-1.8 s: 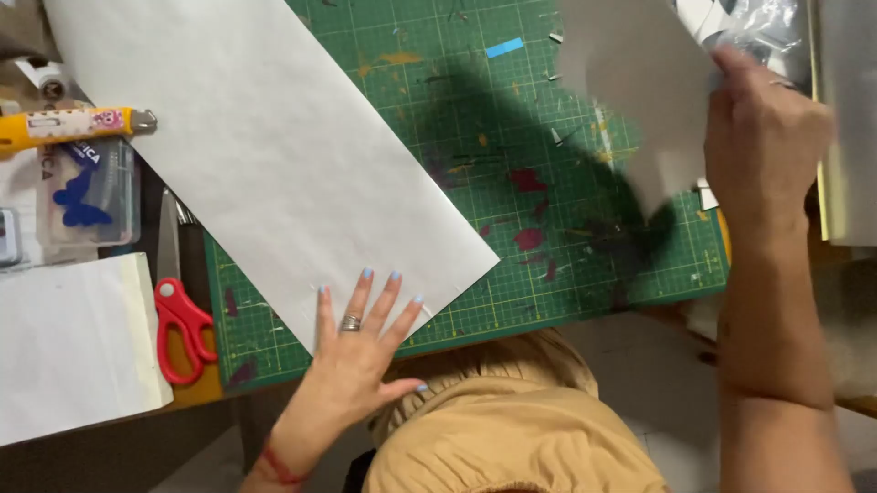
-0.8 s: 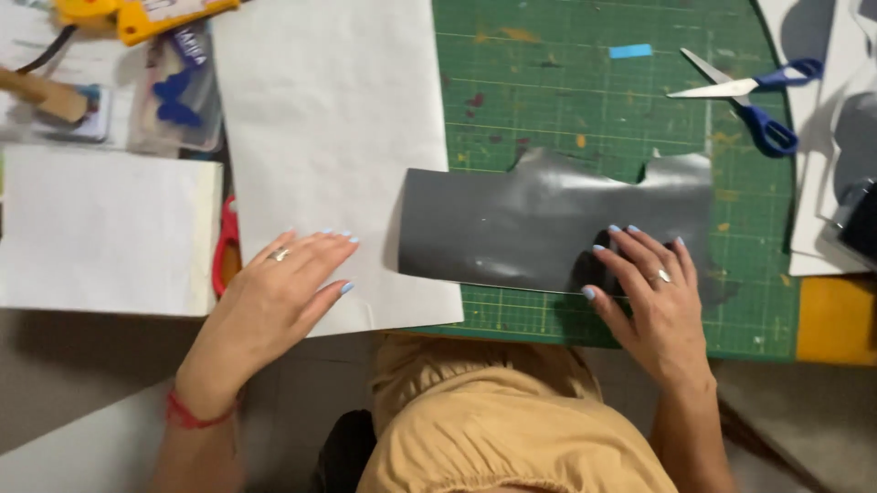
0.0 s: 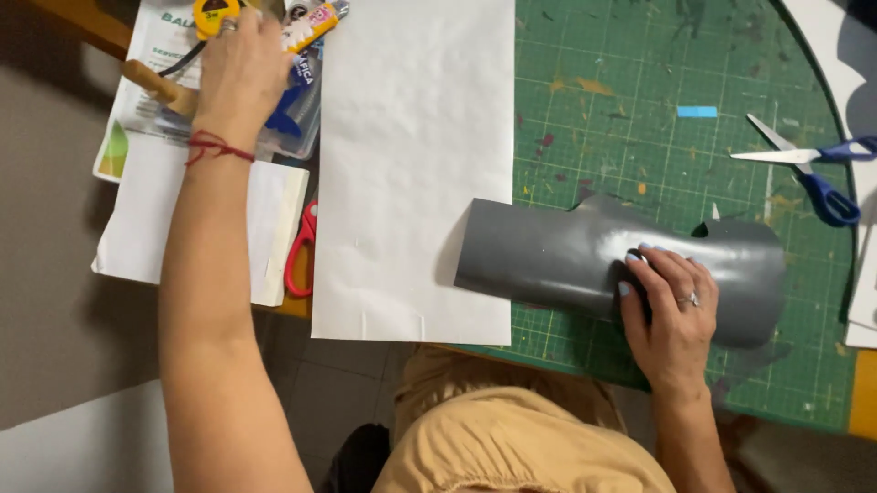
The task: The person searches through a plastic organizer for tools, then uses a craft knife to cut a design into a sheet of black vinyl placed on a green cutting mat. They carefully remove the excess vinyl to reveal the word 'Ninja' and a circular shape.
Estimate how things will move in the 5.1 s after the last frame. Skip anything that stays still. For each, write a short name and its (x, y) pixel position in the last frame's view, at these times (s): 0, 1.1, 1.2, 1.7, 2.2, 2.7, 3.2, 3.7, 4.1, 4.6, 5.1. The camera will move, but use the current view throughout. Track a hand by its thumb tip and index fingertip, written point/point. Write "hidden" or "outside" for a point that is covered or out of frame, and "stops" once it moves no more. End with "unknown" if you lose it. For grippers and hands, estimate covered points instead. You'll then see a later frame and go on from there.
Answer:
large white sheet: (415, 164) (415, 164) (426, 168) (446, 160) stops
yellow utility knife: (310, 26) (164, 47) stops
clear plastic organizer box: (288, 96) (288, 96) (288, 96) (316, 72) (317, 79) (313, 76) (312, 80) (300, 80) (292, 77) stops
left hand: (293, 56)/(268, 31) (351, 101)/(335, 55) (377, 107)/(354, 52) (334, 62)/(305, 32) (331, 79)/(303, 36) (335, 90)/(296, 30) (331, 104)/(294, 41) (244, 26)/outside (357, 71)/(352, 70) (295, 12)/(282, 39) (300, 70)/(269, 76)
right hand: (633, 281)/(631, 262) (635, 281)/(640, 258) (632, 284)/(642, 256) (602, 299)/(628, 252) (592, 290)/(615, 246) (589, 289)/(608, 247) stops

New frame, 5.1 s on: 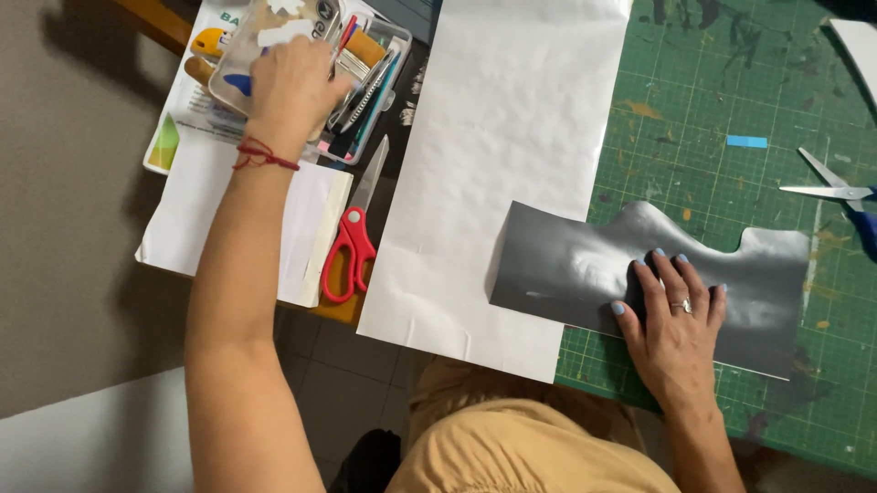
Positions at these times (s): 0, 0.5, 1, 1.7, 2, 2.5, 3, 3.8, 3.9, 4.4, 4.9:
bunch of tools with paintbrush and craft knife: (360, 75) (359, 63) (342, 44) (323, 27) (350, 46) (310, 13) (362, 65) (303, 21) (274, 18) (284, 32) (310, 20)
flat black case: hidden hidden (348, 103) (348, 103) (348, 103) (348, 103) (348, 103) (330, 74) (317, 55) (312, 50) (334, 60)
left hand: (346, 74)/(316, 78) (360, 103)/(320, 44) (319, 70)/(312, 58) (321, 54)/(303, 40) (345, 87)/(319, 59) (307, 30)/outside (361, 103)/(333, 74) (311, 50)/(296, 29) (286, 37)/(269, 3) (310, 40)/(294, 42) (315, 49)/(312, 17)

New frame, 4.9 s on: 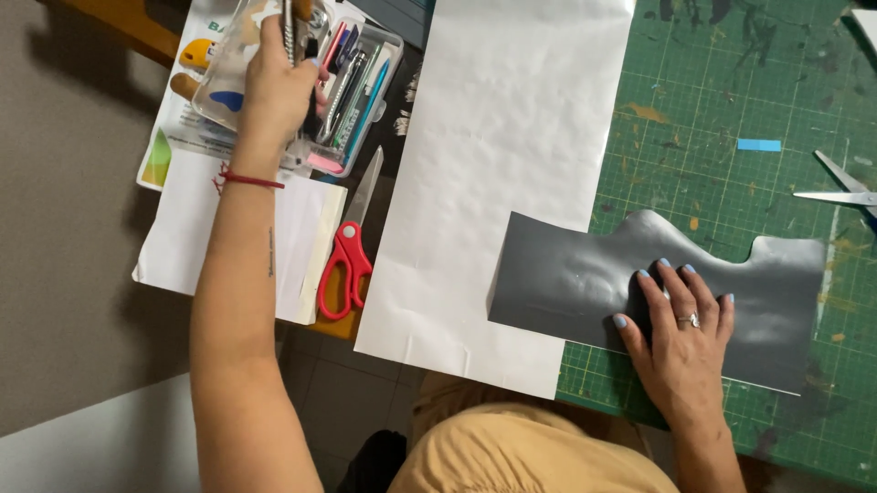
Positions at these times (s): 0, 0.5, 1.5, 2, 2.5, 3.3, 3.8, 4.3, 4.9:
black vinyl sheet: (654, 296) (653, 298) (654, 297) (632, 311) stops
bunch of tools with paintbrush and craft knife: (293, 38) (348, 84) (255, 46) (216, 88) (233, 79) (229, 89) (232, 87) stops
left hand: (303, 63)/(300, 29) (357, 113)/(320, 98) (275, 73)/(266, 57) (250, 88)/(238, 76) (266, 101)/(258, 82) (262, 103)/(252, 83) (265, 101)/(257, 82) stops
right hand: (621, 320)/(642, 280) (619, 319)/(641, 281) (617, 331)/(640, 279) (462, 214)/(438, 173) (370, 110)/(339, 106) (369, 126)/(372, 117) (385, 65)/(355, 71) (383, 107)/(372, 110) (373, 85)/(328, 63)

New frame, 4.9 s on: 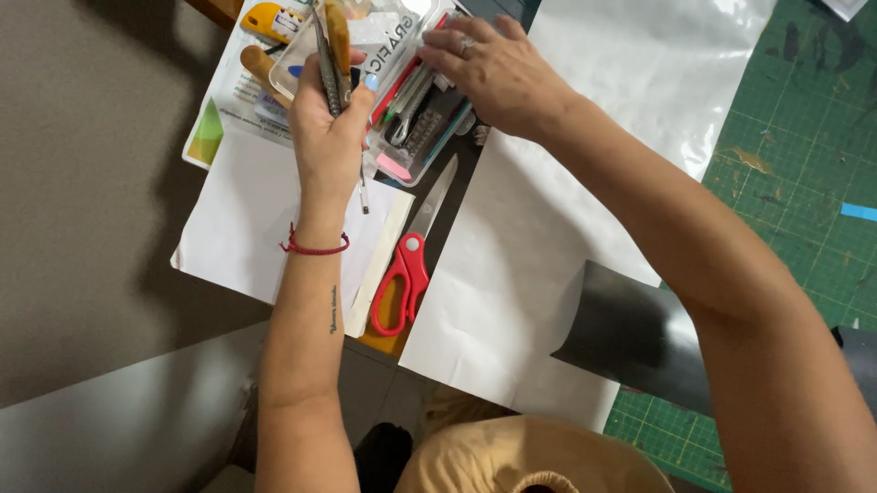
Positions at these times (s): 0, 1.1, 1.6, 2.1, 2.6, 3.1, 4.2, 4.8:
right hand: (464, 81)/(419, 49) (475, 86)/(443, 93) (448, 86)/(433, 80) (452, 67)/(435, 67) (470, 35)/(459, 39) (497, 50)/(464, 52) (506, 76)/(470, 97) (492, 95)/(469, 96)

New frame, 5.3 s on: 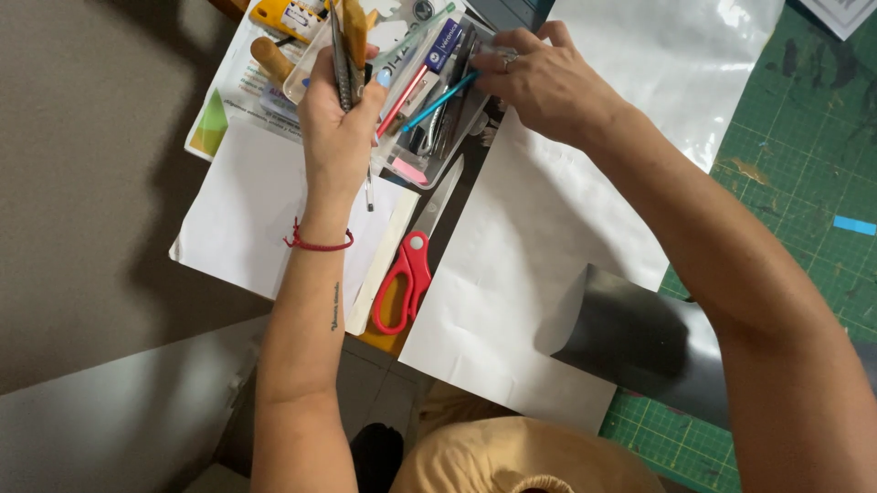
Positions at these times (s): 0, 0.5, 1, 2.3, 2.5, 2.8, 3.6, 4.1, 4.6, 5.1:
left hand: (374, 86)/(374, 64) (371, 84)/(370, 62) (377, 86)/(373, 62) (368, 83)/(365, 54) stops
right hand: (505, 89)/(479, 86) (495, 58)/(453, 48) (493, 77)/(477, 68) (443, 107)/(451, 100) (419, 124)/(437, 119) (393, 165)/(416, 132) (400, 125)/(420, 126) (487, 61)/(472, 22) (468, 108)/(448, 97) (471, 100)/(422, 84)

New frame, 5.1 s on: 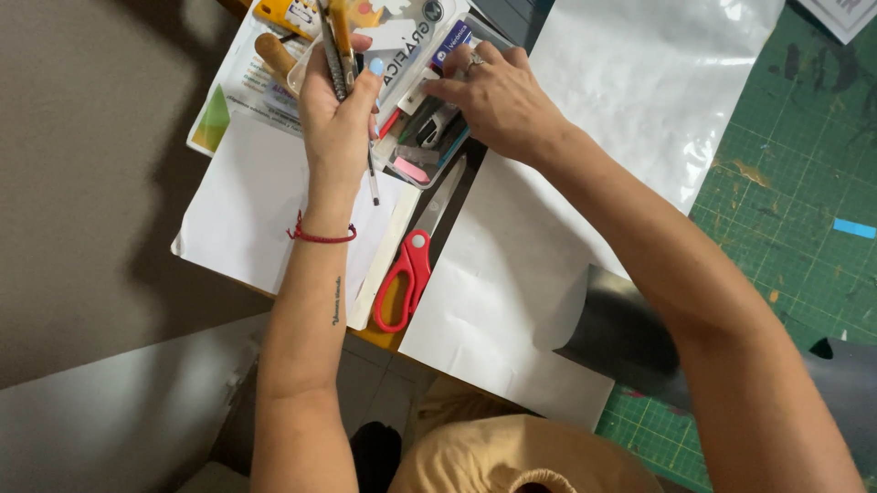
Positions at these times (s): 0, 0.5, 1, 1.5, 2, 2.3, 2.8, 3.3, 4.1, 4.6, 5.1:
bunch of tools with paintbrush and craft knife: (340, 59) (339, 58) (336, 59) (340, 57) (339, 56) (340, 57) (343, 56) (344, 57) (362, 64) (362, 74) (366, 71)
left hand: (371, 77)/(368, 51) (370, 78)/(367, 53) (366, 77)/(365, 52) (369, 70)/(369, 51) (371, 70)/(369, 49) (372, 69)/(370, 52) (373, 71)/(372, 52) (373, 73)/(374, 52) (391, 65)/(388, 45) (398, 72)/(389, 39) (400, 73)/(396, 43)
right hand: (473, 101)/(424, 85) (432, 93)/(434, 86) (458, 95)/(445, 85) (504, 80)/(485, 87) (527, 55)/(492, 62) (513, 79)/(479, 87) (510, 78)/(468, 71) (479, 67)/(452, 56) (408, 130)/(439, 141) (424, 132)/(429, 157) (421, 158)/(432, 175)

